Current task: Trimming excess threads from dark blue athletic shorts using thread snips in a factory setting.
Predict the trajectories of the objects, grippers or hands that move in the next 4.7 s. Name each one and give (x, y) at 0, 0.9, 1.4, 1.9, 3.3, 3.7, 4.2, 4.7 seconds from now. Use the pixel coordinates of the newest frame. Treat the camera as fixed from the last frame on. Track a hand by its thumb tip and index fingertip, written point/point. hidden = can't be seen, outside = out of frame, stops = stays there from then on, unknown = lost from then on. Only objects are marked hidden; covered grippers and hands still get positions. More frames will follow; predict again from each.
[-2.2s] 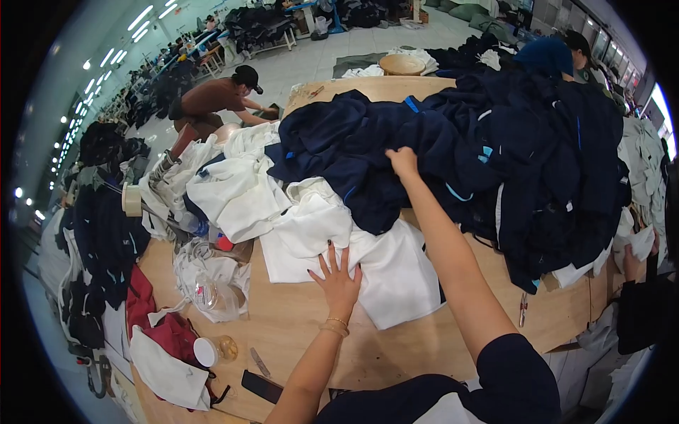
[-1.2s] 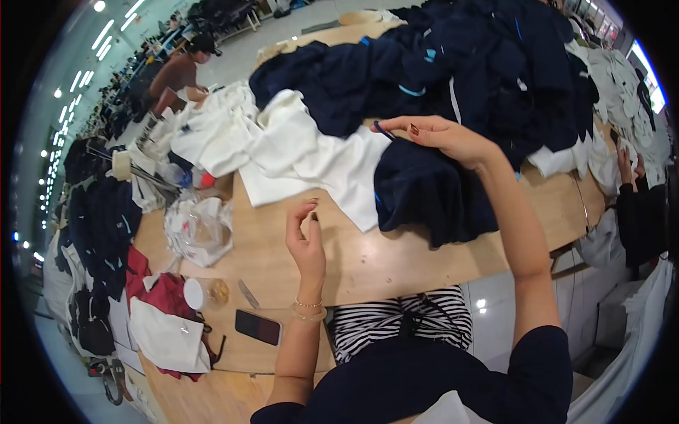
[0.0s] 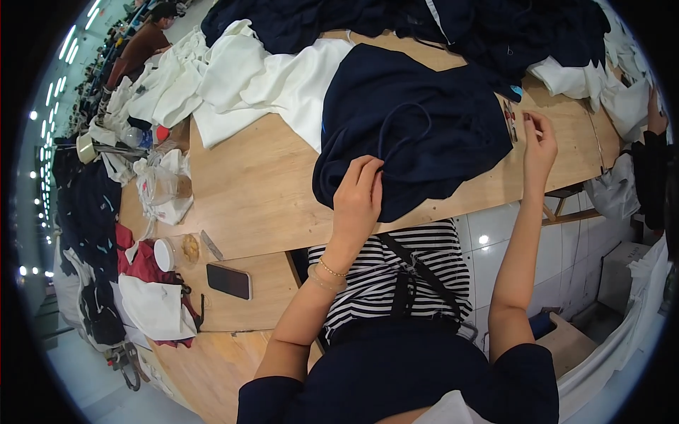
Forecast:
navy shorts with blue stripe: (408, 127) (404, 127) (399, 122) (396, 118) (403, 119) (405, 123) (410, 121) (367, 108)
red-handled thread snips: (510, 121) (425, 129) (411, 121) (414, 153) (390, 163) (461, 131) (474, 109) (526, 131)
left hand: (379, 174)/(381, 164) (380, 167)/(376, 159) (382, 173)/(375, 167) (369, 162)/(364, 166) (361, 157)/(360, 161) (344, 150)/(345, 154) (347, 149)/(343, 135) (236, 162)/(223, 168)
right hand: (523, 119)/(521, 112) (441, 146)/(432, 132) (414, 131)/(410, 131) (415, 162)/(419, 146) (391, 171)/(399, 161) (446, 136)/(456, 140) (461, 110)/(474, 126) (520, 125)/(526, 110)

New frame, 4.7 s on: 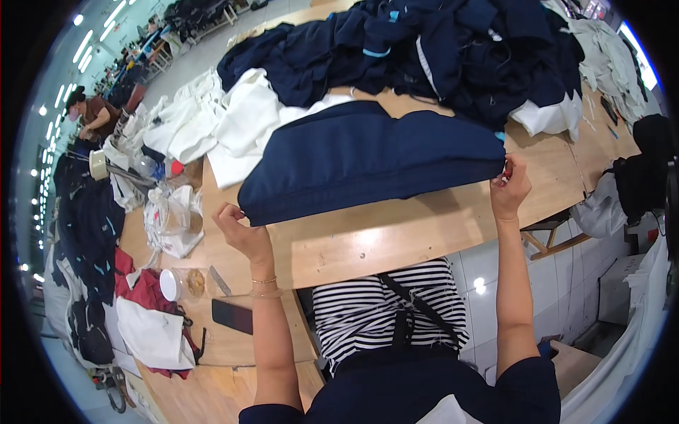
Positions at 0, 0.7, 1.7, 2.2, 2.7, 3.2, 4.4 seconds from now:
navy shorts with blue stripe: (371, 161) (376, 175) (376, 176) (375, 181) (374, 177) (374, 177) (368, 176)
red-handled thread snips: (506, 171) (465, 204) (417, 242) (479, 212) (465, 221) (432, 229) (409, 203)
left hand: (251, 204)/(239, 207) (292, 239)/(286, 233) (397, 227)/(406, 229) (387, 231)/(392, 231) (369, 219)/(379, 216) (375, 207)/(388, 201) (374, 209)/(384, 205)
right hand: (501, 166)/(505, 153) (463, 208)/(469, 193) (415, 231)/(410, 223) (458, 200)/(454, 214) (446, 210)/(444, 214) (415, 215)/(416, 212) (410, 212)/(418, 191)

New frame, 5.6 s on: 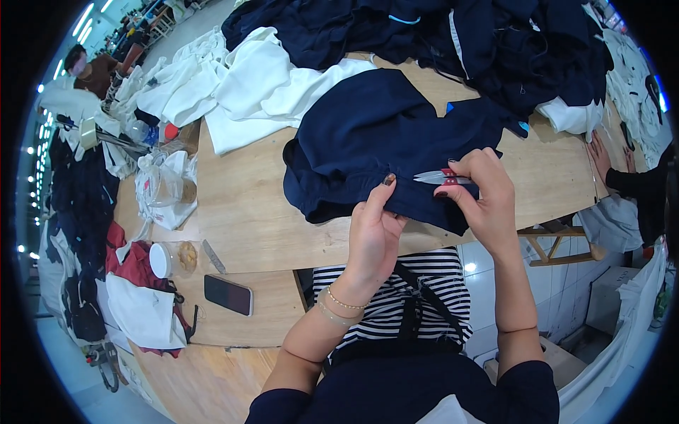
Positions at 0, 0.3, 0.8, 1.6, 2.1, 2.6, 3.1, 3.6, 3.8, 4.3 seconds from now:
navy shorts with blue stripe: (387, 143) (390, 144) (390, 145) (396, 143) (391, 154) (391, 154) (399, 156) (422, 163) stops
red-handled thread snips: (442, 177) (429, 175) (437, 172) (435, 177) (521, 170) (457, 218) (413, 240) (457, 225) (463, 236) (445, 204)
left hand: (384, 179)/(406, 176) (385, 179)/(407, 178) (382, 182)/(400, 172) (383, 184)/(402, 179) (451, 241)/(446, 216) (392, 261)/(393, 248) (347, 234)/(346, 202) (377, 198)/(375, 179) (370, 201)/(366, 184) (376, 201)/(377, 191)
right hand: (440, 191)/(457, 172) (430, 189)/(447, 174) (436, 183)/(450, 169) (431, 187)/(446, 177) (504, 174)/(504, 158) (440, 222)/(427, 226) (402, 247)/(387, 242) (445, 229)/(436, 231) (451, 240)/(443, 241) (444, 211)/(445, 208)

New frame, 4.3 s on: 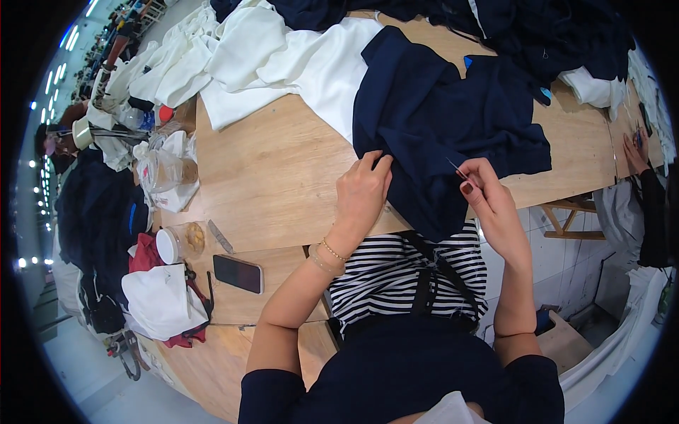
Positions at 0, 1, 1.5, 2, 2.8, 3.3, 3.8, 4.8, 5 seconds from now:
navy shorts with blue stripe: (440, 127) (436, 115) (437, 109) (440, 111) (430, 126) (447, 124) (455, 121) (479, 85) outside
red-handled thread snips: (464, 176) (407, 155) (404, 154) (405, 153) (535, 137) (497, 168) (460, 196) hidden hidden
left hand: (388, 170)/(388, 159) (375, 163)/(378, 156) (376, 163)/(378, 156) (380, 165)/(380, 158) (308, 159)/(310, 155) (367, 173)/(369, 169) (414, 167)/(409, 164) (365, 124)/(371, 125) (352, 91)/(347, 88)
right hand: (463, 184)/(463, 180) (416, 163)/(424, 153) (411, 160)/(418, 149) (409, 161)/(419, 149) (519, 139)/(517, 156) (423, 223)/(410, 203) (461, 201)/(447, 182) (569, 23)/outside unknown

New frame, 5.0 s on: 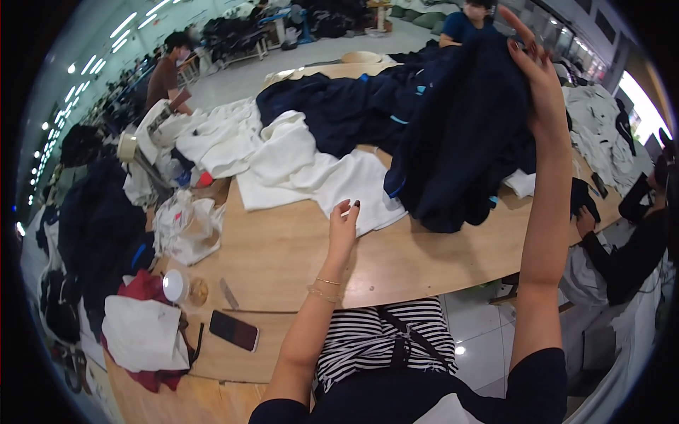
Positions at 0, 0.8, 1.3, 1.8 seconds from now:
navy shorts with blue stripe: (462, 138) (431, 150) (382, 249) (383, 254)
red-handled thread snips: (533, 50) (617, 65) (489, 199) (488, 212)
left hand: (355, 206)/(350, 203) (218, 186)/(232, 172) (245, 234)/(251, 232) (246, 236)/(252, 237)
right hand: (514, 47)/(504, 22) (595, 58)/(582, 37) (467, 207)/(468, 185) (469, 217)/(468, 198)

